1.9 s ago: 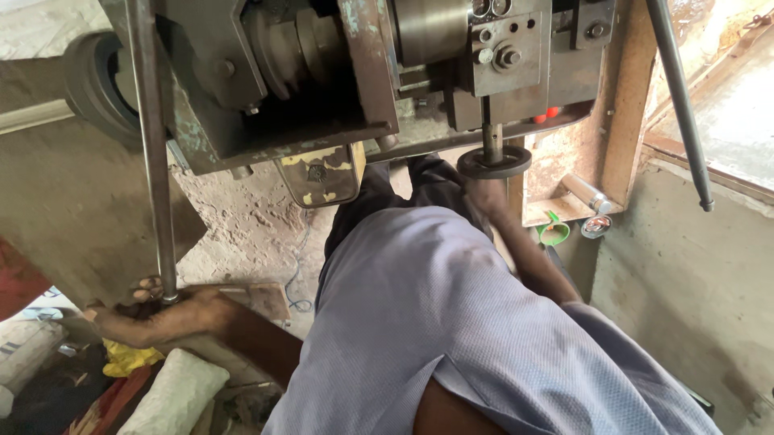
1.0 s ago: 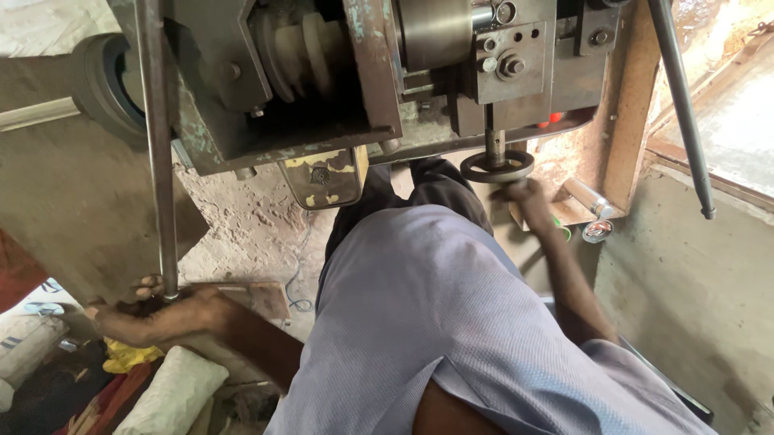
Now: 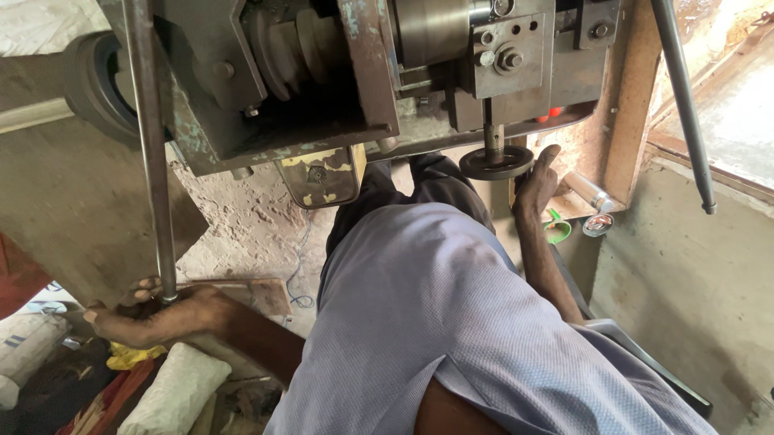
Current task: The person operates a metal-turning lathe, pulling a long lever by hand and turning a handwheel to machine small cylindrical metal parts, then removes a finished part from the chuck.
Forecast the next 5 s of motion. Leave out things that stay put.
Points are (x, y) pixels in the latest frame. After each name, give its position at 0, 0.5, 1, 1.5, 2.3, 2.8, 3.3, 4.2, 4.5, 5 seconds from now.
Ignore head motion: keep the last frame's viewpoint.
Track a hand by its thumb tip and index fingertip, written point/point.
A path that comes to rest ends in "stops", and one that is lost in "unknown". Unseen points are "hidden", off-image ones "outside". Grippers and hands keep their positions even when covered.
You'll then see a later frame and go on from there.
long steel lever: (154, 147) (154, 149) (164, 152) (155, 145) (158, 146) (157, 144) (152, 144) (178, 145) (177, 143) (159, 131)
left hand: (110, 335)/(102, 294) (109, 320)/(99, 290) (149, 306)/(114, 306) (106, 325)/(98, 295) (104, 321)/(107, 294) (106, 324)/(100, 296) (101, 321)/(101, 294) (180, 295)/(153, 299) (177, 288)/(145, 305) (106, 319)/(102, 291)
right hand: (558, 150)/(528, 183) (463, 168)/(469, 172) (480, 170)/(478, 163) (513, 173)/(506, 169) (560, 149)/(526, 179) (483, 174)/(478, 188) (469, 184)/(474, 187) (478, 164)/(482, 156) (477, 162)/(483, 156) (506, 181)/(495, 181)

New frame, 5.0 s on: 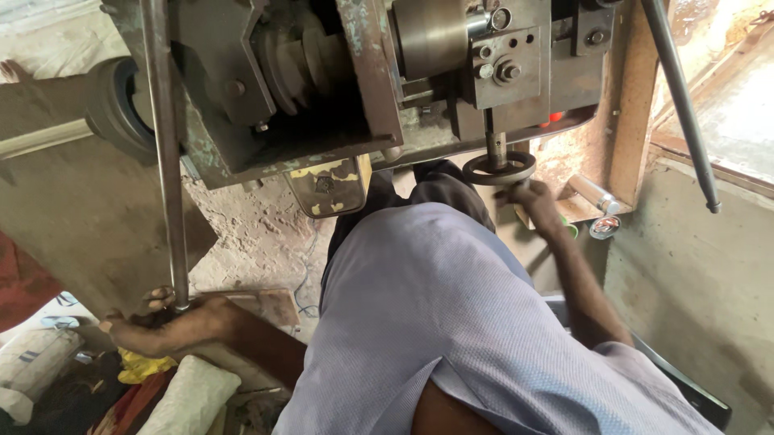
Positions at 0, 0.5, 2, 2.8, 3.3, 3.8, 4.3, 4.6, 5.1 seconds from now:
right hand: (505, 191)/(494, 191) (524, 170)/(503, 171) (518, 190)/(506, 191) (517, 187)/(510, 181) (548, 163)/(512, 175) (557, 158)/(531, 193) (474, 174)/(474, 176) (490, 199)/(483, 201) (475, 189)/(477, 180)

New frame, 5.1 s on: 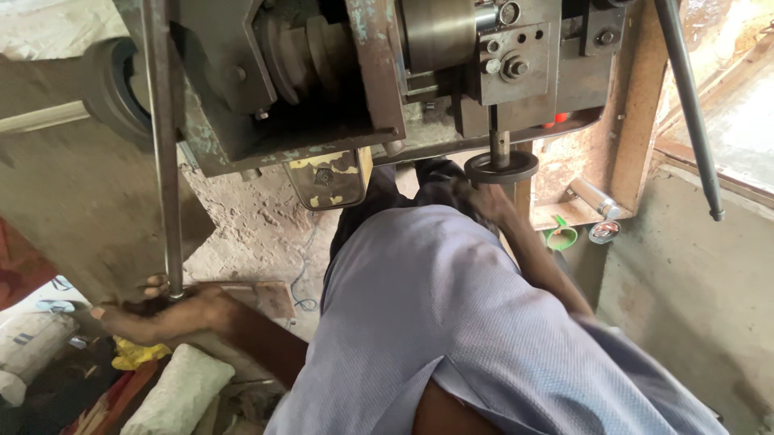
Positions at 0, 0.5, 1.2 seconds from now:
left hand: (119, 321)/(113, 292) (112, 322)/(116, 297) (110, 327)/(125, 302)
right hand: (477, 185)/(479, 176) (510, 170)/(496, 188) (561, 153)/(533, 189)

